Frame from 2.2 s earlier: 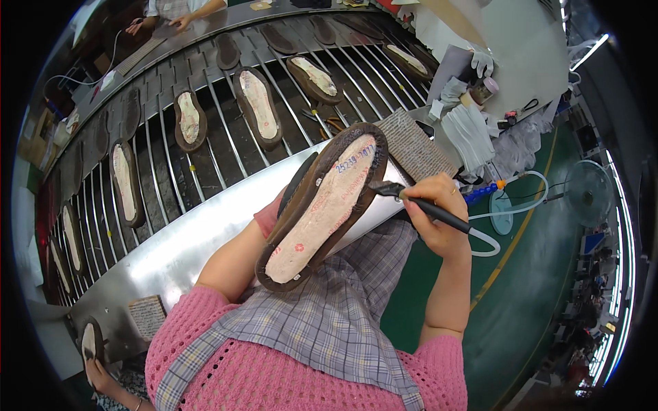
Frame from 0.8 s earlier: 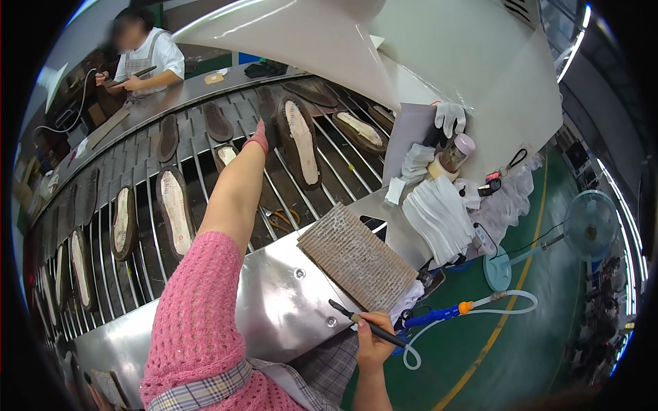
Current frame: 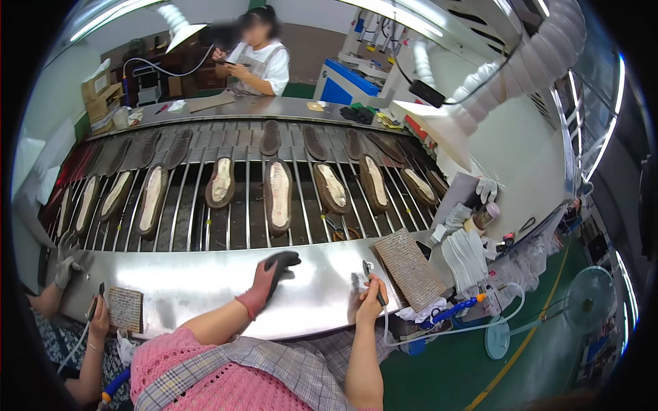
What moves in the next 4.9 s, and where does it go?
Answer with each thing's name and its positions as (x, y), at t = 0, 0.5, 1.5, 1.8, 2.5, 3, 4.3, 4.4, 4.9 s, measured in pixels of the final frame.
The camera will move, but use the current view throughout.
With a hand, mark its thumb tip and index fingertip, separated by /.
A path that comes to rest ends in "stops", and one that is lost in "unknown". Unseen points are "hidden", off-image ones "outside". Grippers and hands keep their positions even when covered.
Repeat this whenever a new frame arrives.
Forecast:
black glue brush with hose: (374, 285) (382, 286) (380, 285) (378, 283) (383, 282) (389, 281) (392, 279) stops
left hand: (284, 258)/(294, 256) (321, 326)/(326, 314) (320, 330)/(330, 318) (317, 331)/(326, 315) (320, 331)/(330, 315) (323, 273)/(323, 249) (329, 272)/(325, 244) stops
right hand: (376, 280)/(370, 275) (385, 280)/(376, 278) (385, 276)/(374, 275) (385, 276)/(373, 275) (377, 277)/(380, 273) (384, 275)/(382, 275) (389, 273)/(383, 275) stops

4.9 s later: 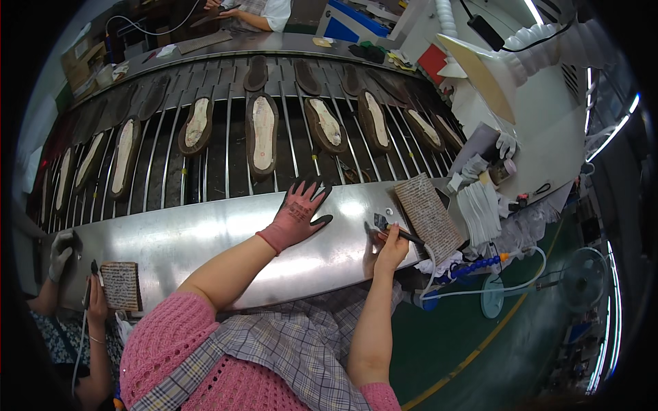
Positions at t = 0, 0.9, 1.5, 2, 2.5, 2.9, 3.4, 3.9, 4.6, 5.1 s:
left hand: (327, 222)/(324, 192) (330, 219)/(329, 193) (334, 219)/(331, 193) (336, 218)/(333, 192) (337, 217)/(335, 192) (340, 218)/(337, 192) (340, 218)/(338, 192) (339, 218)/(337, 191) (315, 211)/(322, 186) (314, 213)/(323, 186)

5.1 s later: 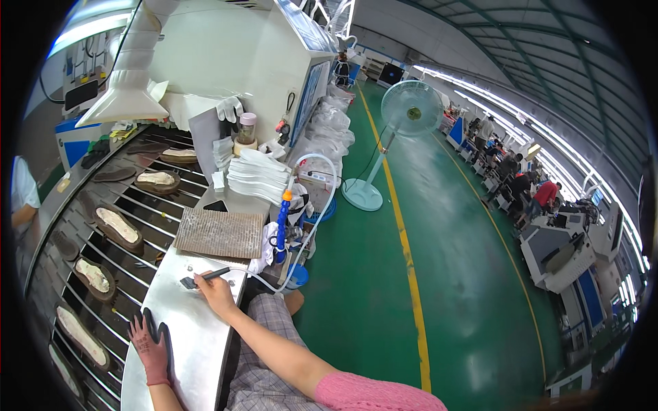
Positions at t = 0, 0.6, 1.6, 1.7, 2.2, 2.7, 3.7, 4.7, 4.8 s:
black glue brush with hose: (206, 277) (206, 276) (209, 277) (208, 277) (209, 275) (219, 265) (229, 278) (214, 273) (211, 272)
brown shoe with white insole: (179, 155) (179, 155) (179, 155) (179, 155) (179, 155) (179, 155) (173, 158) (153, 316) (144, 319)
left hand: (161, 338)/(141, 315) (161, 334)/(142, 313) (166, 333)/(145, 314) (166, 334)/(145, 315) (165, 330)/(147, 311) (163, 322)/(145, 306) (181, 157)/(186, 154) (155, 373)/(150, 342) (184, 360)/(165, 335)
right hand: (195, 277)/(197, 283) (196, 275)/(197, 281) (198, 276)/(199, 282) (197, 279)/(199, 283) (198, 276)/(199, 281) (211, 265)/(209, 266) (219, 278)/(220, 269) (217, 255)/(207, 258) (214, 263)/(203, 258)

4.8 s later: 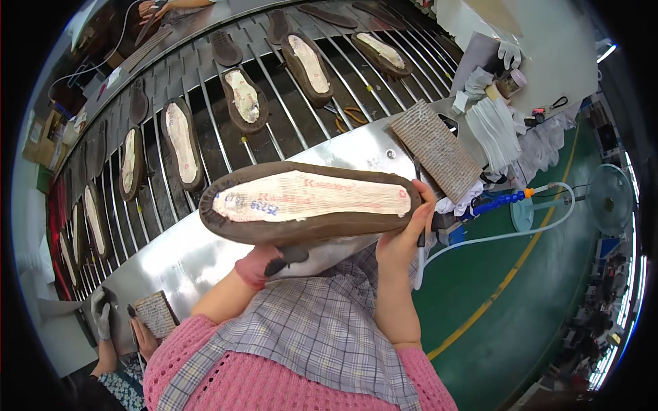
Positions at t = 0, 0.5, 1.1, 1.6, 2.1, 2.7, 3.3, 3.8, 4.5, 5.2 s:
black glue brush with hose: (419, 206) (409, 220) (368, 222) (390, 203) (388, 199) (396, 186) (386, 202) (371, 227) (371, 249) (379, 249)
brown shoe with white insole: (311, 201) (304, 221) hidden hidden hidden hidden hidden (332, 219) (335, 226) (334, 238)
left hand: (304, 251)/(304, 211) (317, 253)/(316, 219) unknown
right hand: (434, 206)/(419, 182) (393, 215)/(396, 213) (345, 214)/(363, 206) (370, 199)/(377, 194) (368, 194)/(376, 187) (378, 181)/(385, 176) (365, 201)/(372, 193) (346, 231)/(357, 215) (341, 258)/(354, 238) (354, 247)/(366, 236)

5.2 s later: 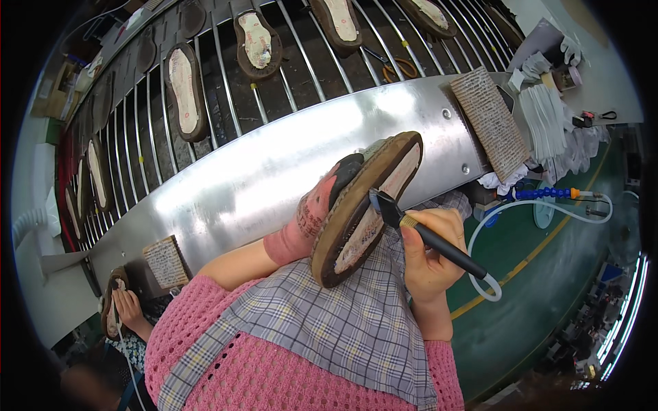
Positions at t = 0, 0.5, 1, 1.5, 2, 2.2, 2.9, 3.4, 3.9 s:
black glue brush with hose: (427, 235) (400, 275) (402, 264) (410, 248) (416, 231) (417, 220) (491, 176) (463, 198) (506, 188)
brown shoe with white insole: (368, 210) (369, 207) (368, 199) (363, 191) (370, 179) (368, 175) (376, 144) (397, 170) (404, 171)
left hand: (362, 217)/(362, 175) (355, 222)/(347, 167) (361, 207)/(352, 156) (355, 236)/(366, 150) (358, 231)/(374, 153) (353, 228)/(369, 151) (352, 111)/(378, 112) (395, 147)/(408, 126) (396, 150)/(407, 132)
right hand: (394, 228)/(413, 216) (365, 277)/(381, 257) (362, 268)/(379, 243) (373, 247)/(381, 226) (372, 232)/(389, 210) (382, 226)/(391, 202) (471, 166)/(480, 161) (436, 173)/(470, 170) (472, 175)/(499, 163)

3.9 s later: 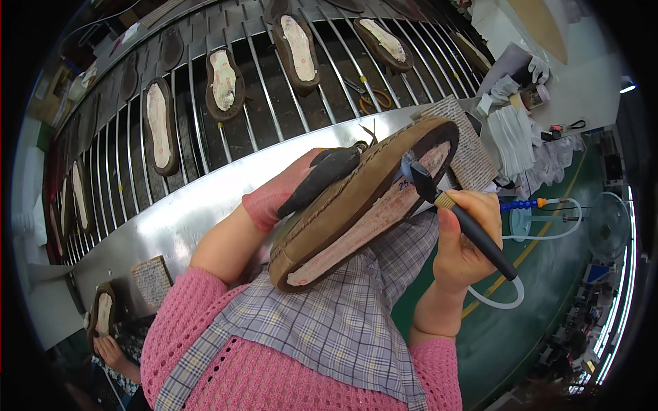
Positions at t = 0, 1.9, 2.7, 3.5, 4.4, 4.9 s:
black glue brush with hose: (461, 217) (398, 262) (400, 236) (473, 166) (475, 160) (458, 186)
brown shoe with white insole: (365, 206) (368, 212) (373, 224) (374, 193) (384, 192) (384, 189)
left hand: (356, 186)/(369, 167) (372, 191)/(388, 174) (392, 208)/(408, 192) (385, 181)/(402, 166) (391, 173)/(404, 156) (389, 172)/(402, 153)
right hand: (426, 207)/(453, 194) (374, 277)/(376, 261) (383, 259)/(380, 247) (470, 153)/(458, 156) (471, 147)/(462, 150) (442, 170)/(452, 167)

